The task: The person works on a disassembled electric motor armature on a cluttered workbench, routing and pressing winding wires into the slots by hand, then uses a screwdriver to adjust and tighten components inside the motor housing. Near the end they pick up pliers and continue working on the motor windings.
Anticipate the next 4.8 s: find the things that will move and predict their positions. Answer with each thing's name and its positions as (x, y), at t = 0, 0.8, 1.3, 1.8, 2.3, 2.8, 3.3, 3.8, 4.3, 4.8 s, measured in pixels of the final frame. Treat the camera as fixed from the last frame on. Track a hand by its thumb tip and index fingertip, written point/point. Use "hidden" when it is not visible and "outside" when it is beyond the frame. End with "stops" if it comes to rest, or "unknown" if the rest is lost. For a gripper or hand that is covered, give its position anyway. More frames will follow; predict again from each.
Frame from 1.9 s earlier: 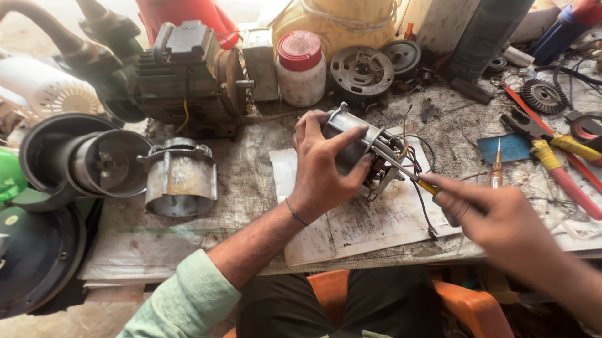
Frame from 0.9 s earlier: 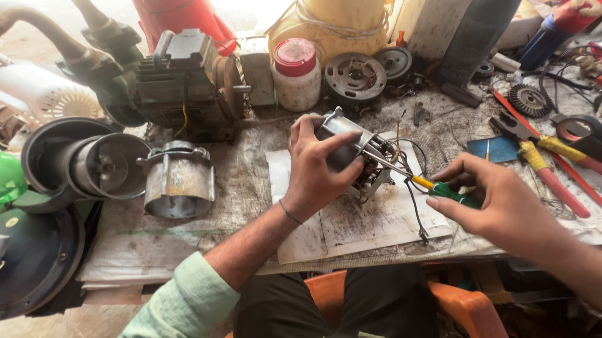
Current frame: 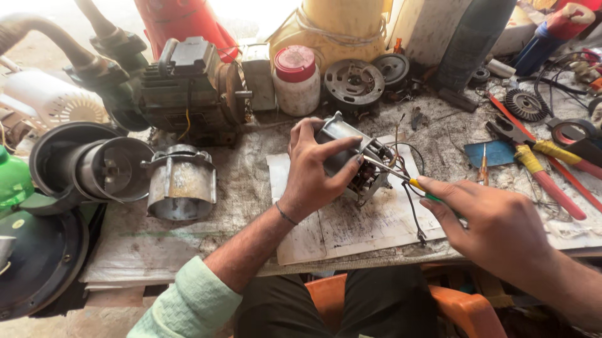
small silver electric motor with wires: (352, 158) (352, 158) (353, 156) (354, 157) (355, 157) (354, 157) (354, 159) (356, 168) stops
green-handled screwdriver with yellow collar: (418, 184) (419, 188) (418, 189) (418, 192) (419, 189) (420, 191) (419, 186) (417, 193) (411, 200) (416, 196)
left hand: (356, 165)/(357, 143) (356, 169)/(356, 143) (355, 169)/(357, 142) (357, 167)/(357, 143) (358, 164)/(357, 142) (357, 162)/(357, 143) (343, 199)/(350, 114) (324, 201)/(353, 149) (326, 202)/(346, 154) (327, 203)/(359, 149)
right hand: (426, 207)/(419, 178) (436, 214)/(410, 185) (425, 215)/(404, 180) (425, 221)/(405, 184) (431, 221)/(413, 184) (441, 216)/(410, 187) (434, 211)/(409, 182) (450, 219)/(405, 190) (425, 218)/(407, 192) (427, 221)/(423, 201)

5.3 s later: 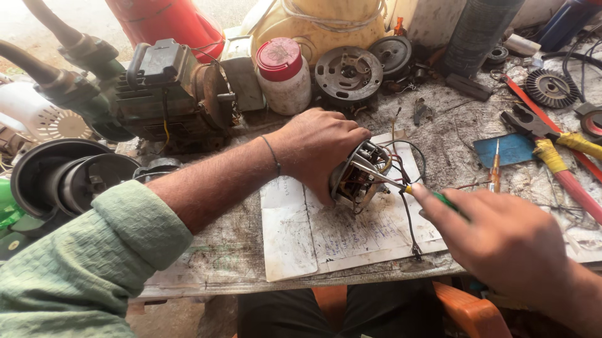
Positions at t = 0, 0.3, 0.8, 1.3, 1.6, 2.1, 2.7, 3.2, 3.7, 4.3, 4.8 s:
green-handled screwdriver with yellow collar: (415, 192) (420, 200) (415, 212) (419, 201) (415, 206) (415, 199) (409, 197) (414, 201) (416, 200) (463, 173) (505, 145)
left hand: (327, 203)/(358, 142) (324, 205)/(349, 151) (323, 210)/(348, 155) (322, 210)/(348, 156) (320, 211)/(348, 157) (322, 210)/(348, 153) (322, 207)/(346, 154) (322, 211)/(348, 155) (325, 208)/(348, 153) (317, 207)/(360, 105) (312, 190)/(342, 125)
right hand: (434, 219)/(415, 188) (462, 233)/(417, 203) (441, 232)/(423, 212) (453, 232)/(411, 202) (434, 222)/(418, 202) (448, 225)/(412, 200) (416, 212)/(405, 196) (438, 236)/(408, 200) (420, 216)/(419, 197) (459, 196)/(463, 169) (537, 164)/(550, 139)

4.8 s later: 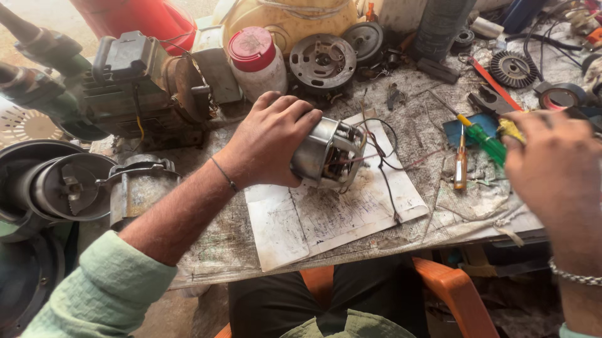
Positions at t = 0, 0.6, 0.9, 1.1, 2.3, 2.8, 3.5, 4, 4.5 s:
small silver electric motor with wires: (325, 150) (328, 151) (329, 147) (330, 147) (322, 144) (313, 135) (323, 155) (328, 157) (329, 158)
pliers with red and yellow handles: (513, 122) (532, 121) hidden hidden (463, 186) (467, 185) (471, 155) (411, 153) (400, 147)
left hand: (294, 178)/(319, 113) (320, 191)/(302, 88) (343, 180)/(276, 100) (348, 178)/(270, 106) (327, 167)/(276, 98) (323, 156)/(261, 103) (310, 164)/(283, 109) (307, 154)/(296, 116) (311, 159)/(297, 119)
right hand: (502, 142)/(513, 118) (517, 137)/(536, 135) unknown

